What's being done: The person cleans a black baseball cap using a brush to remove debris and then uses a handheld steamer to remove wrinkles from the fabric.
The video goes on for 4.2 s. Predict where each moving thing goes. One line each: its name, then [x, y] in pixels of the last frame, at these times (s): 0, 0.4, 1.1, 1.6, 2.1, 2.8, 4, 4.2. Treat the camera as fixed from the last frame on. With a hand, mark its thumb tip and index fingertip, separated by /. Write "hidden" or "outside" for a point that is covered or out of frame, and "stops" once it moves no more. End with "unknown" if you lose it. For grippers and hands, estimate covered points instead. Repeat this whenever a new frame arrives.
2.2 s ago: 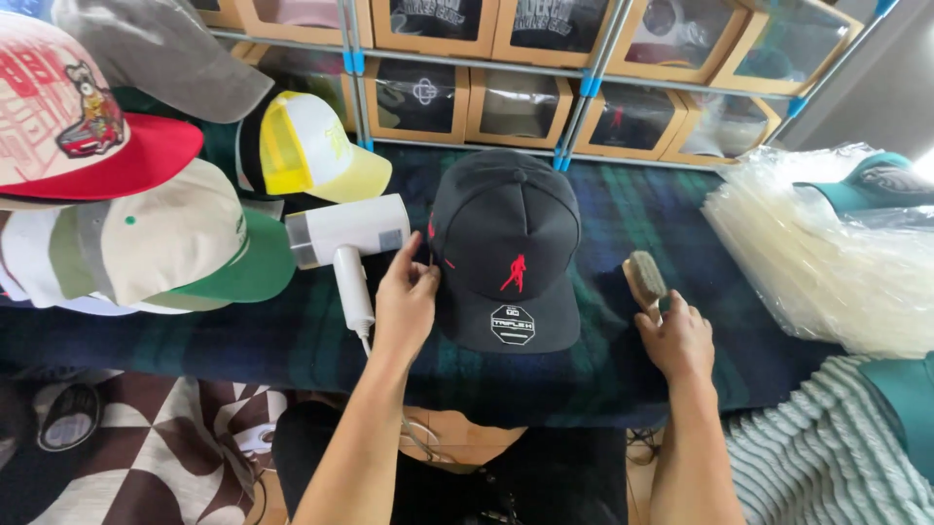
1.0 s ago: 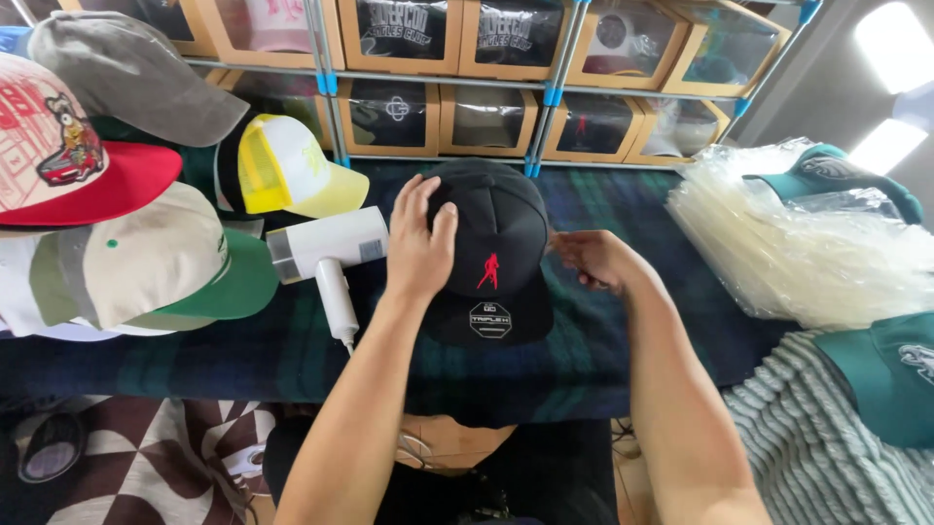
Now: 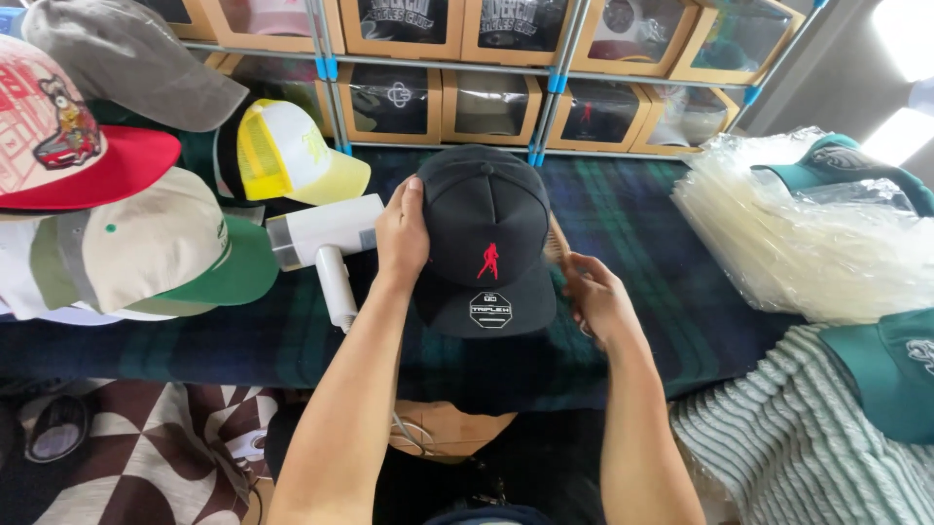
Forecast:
wooden bristle brush: [563, 255] [521, 152] [550, 187] [573, 214] [552, 221] [565, 257] [543, 145] [498, 114]
left hand: [411, 180]/[419, 176] [452, 175]/[449, 150] [449, 186]/[456, 165] [445, 184]/[451, 163] [443, 185]/[450, 162] [443, 182]/[451, 159] [524, 192]/[503, 156] [485, 181]/[487, 122]
right hand: [566, 265]/[570, 255] [550, 175]/[541, 164] [555, 196]/[544, 200] [590, 245]/[583, 216] [568, 270]/[566, 238] [574, 285]/[571, 264] [562, 207]/[574, 176] [487, 208]/[499, 172]

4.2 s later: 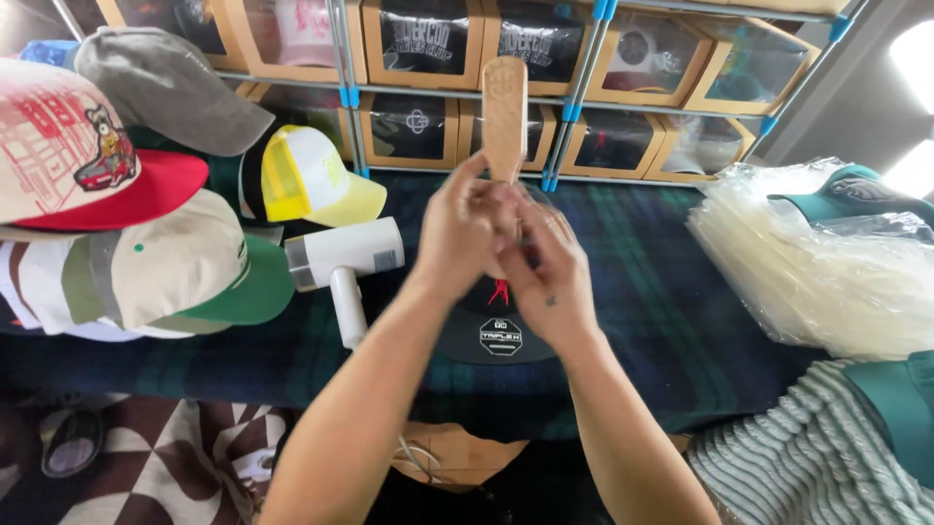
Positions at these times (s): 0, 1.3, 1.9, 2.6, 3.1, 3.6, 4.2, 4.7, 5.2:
wooden bristle brush: [505, 146] [455, 179] [397, 280] [478, 191] [381, 256] [474, 200] [505, 166] [490, 167] [443, 191]
left hand: [491, 210]/[494, 153] [434, 211]/[439, 188] [390, 309]/[395, 283] [451, 207]/[465, 185] [352, 289]/[358, 272] [445, 219]/[457, 194] [480, 159]/[466, 173] [460, 168]/[461, 181] [415, 225]/[409, 195]
right hand: [492, 238]/[505, 203] [506, 180]/[492, 174] [523, 186]/[506, 178] [526, 192]/[520, 191] [535, 198]/[526, 180] [536, 204]/[528, 191] [563, 223]/[557, 216] [554, 175]/[547, 166] [522, 196]/[509, 184]

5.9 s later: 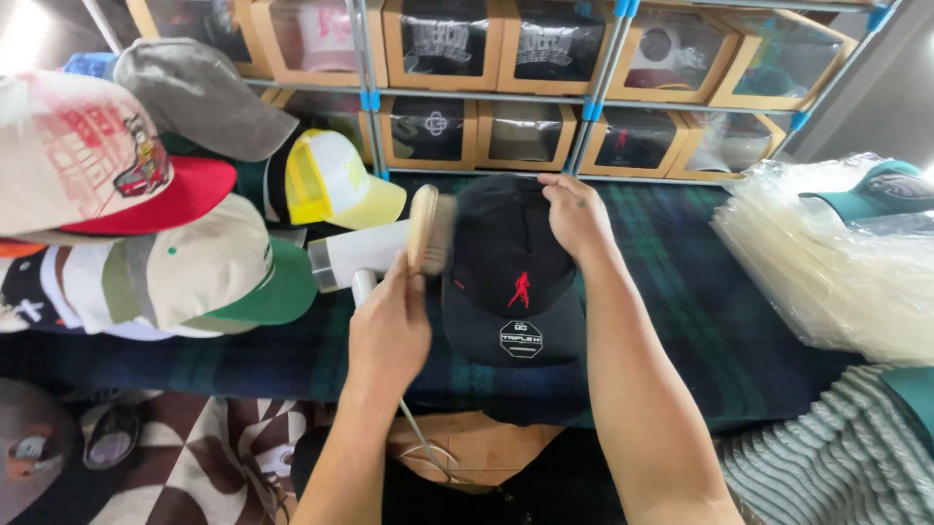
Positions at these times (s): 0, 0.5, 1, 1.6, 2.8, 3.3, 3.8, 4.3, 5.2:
wooden bristle brush: [423, 245] [538, 215] [415, 263] [416, 287] [486, 325] [560, 356] [564, 332] [530, 295] [551, 235]
left hand: [416, 279]/[406, 251] [513, 234]/[513, 202] [406, 285]/[402, 283] [425, 320]/[400, 297] [449, 362]/[471, 328] [461, 363]/[484, 335] [481, 357]/[481, 344] [482, 356]/[483, 343] [485, 236]/[460, 200]
right hand: [550, 190]/[537, 178] [546, 206]/[543, 206] [573, 190]/[561, 181] [582, 230]/[571, 248] [515, 342]/[509, 329] [607, 378]/[590, 362] [594, 351]/[589, 337] [566, 323]/[565, 294] [582, 281]/[577, 250]

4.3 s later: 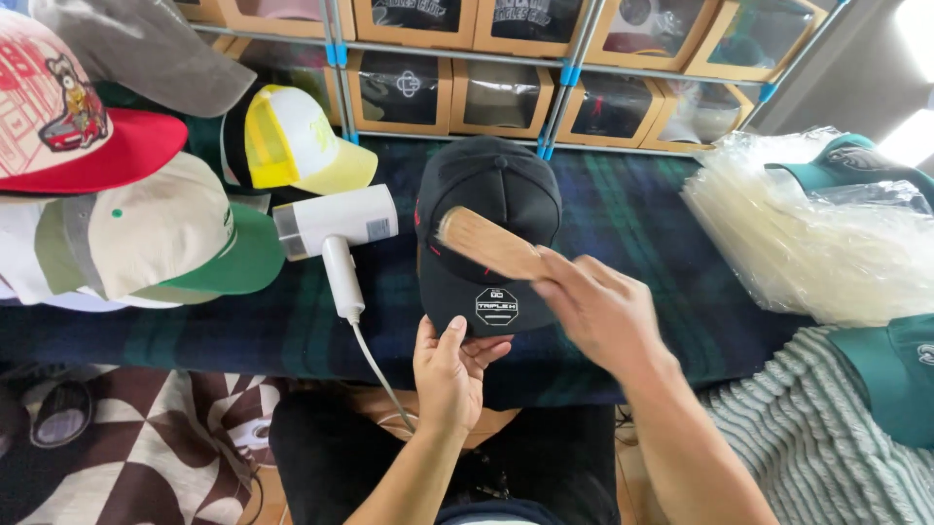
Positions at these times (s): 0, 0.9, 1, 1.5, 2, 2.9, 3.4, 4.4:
wooden bristle brush: [508, 255] [530, 194] [539, 177] [521, 155] [566, 250] [536, 189] [578, 212] [571, 235]
left hand: [459, 317]/[461, 304] [463, 195]/[438, 156] [492, 171]/[469, 151] [458, 164]/[450, 142] stops
right hand: [543, 282]/[543, 254] [559, 240]/[555, 210] [560, 221]/[558, 191] [551, 179]/[539, 160] [571, 256]/[565, 250] [568, 228]/[562, 203] [594, 241]/[587, 220] [579, 252]/[569, 242]

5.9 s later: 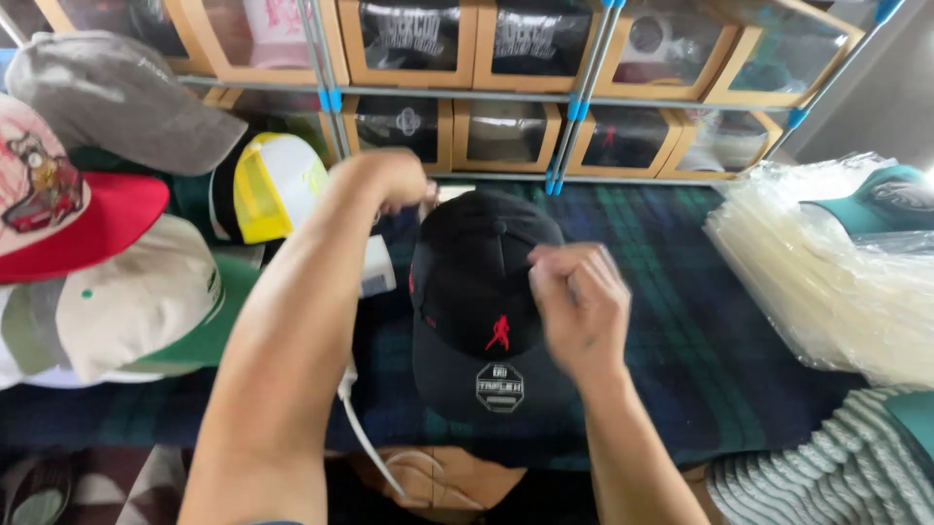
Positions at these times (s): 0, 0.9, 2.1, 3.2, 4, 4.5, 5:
wooden bristle brush: [441, 194] [398, 263] [400, 246] [443, 344] [597, 278] [661, 308] [662, 329]
left hand: [432, 193]/[398, 216] [356, 293]/[370, 270] [395, 235]/[383, 265] [460, 396]/[447, 349] [453, 399]/[442, 362] [430, 378]/[378, 327] [415, 223]/[433, 212]
right hand: [539, 262]/[535, 277] [547, 202]/[533, 193] [545, 217]/[526, 201] [475, 372]/[475, 327] [606, 297]/[603, 298] [644, 317]/[665, 319] [564, 210]/[534, 223]

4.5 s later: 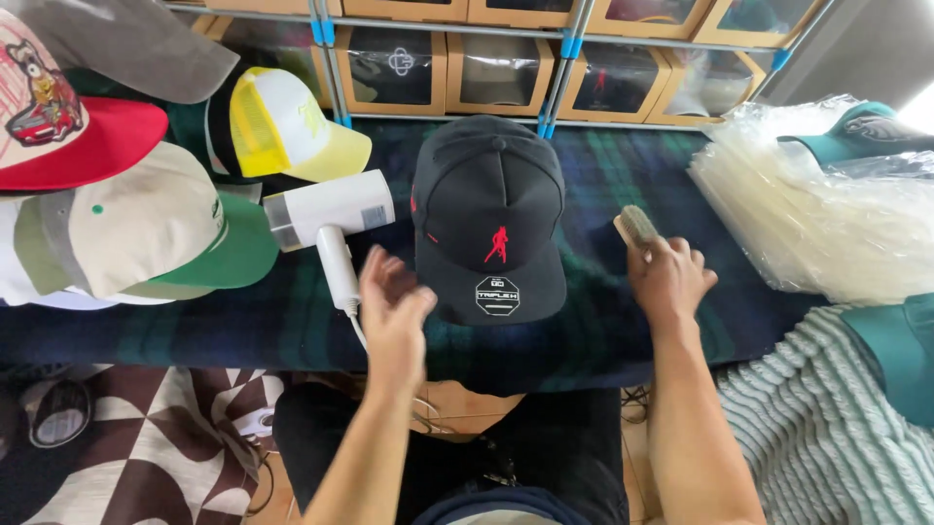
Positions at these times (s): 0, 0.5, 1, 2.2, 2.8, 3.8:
wooden bristle brush: [642, 239] [643, 259] stops
white handheld steamer: [330, 220] [330, 220] [318, 216] outside outside outside
left hand: [431, 296]/[380, 253] [413, 148]/[428, 144] [337, 229]/[294, 225] [446, 56]/[441, 33] [461, 50]/[452, 38] [431, 57]/[418, 40]
right hand: [626, 249]/[646, 252] [554, 138]/[526, 155] [573, 171]/[534, 175] [545, 127]/[494, 146] [555, 126]/[500, 154] [553, 126]/[502, 154]

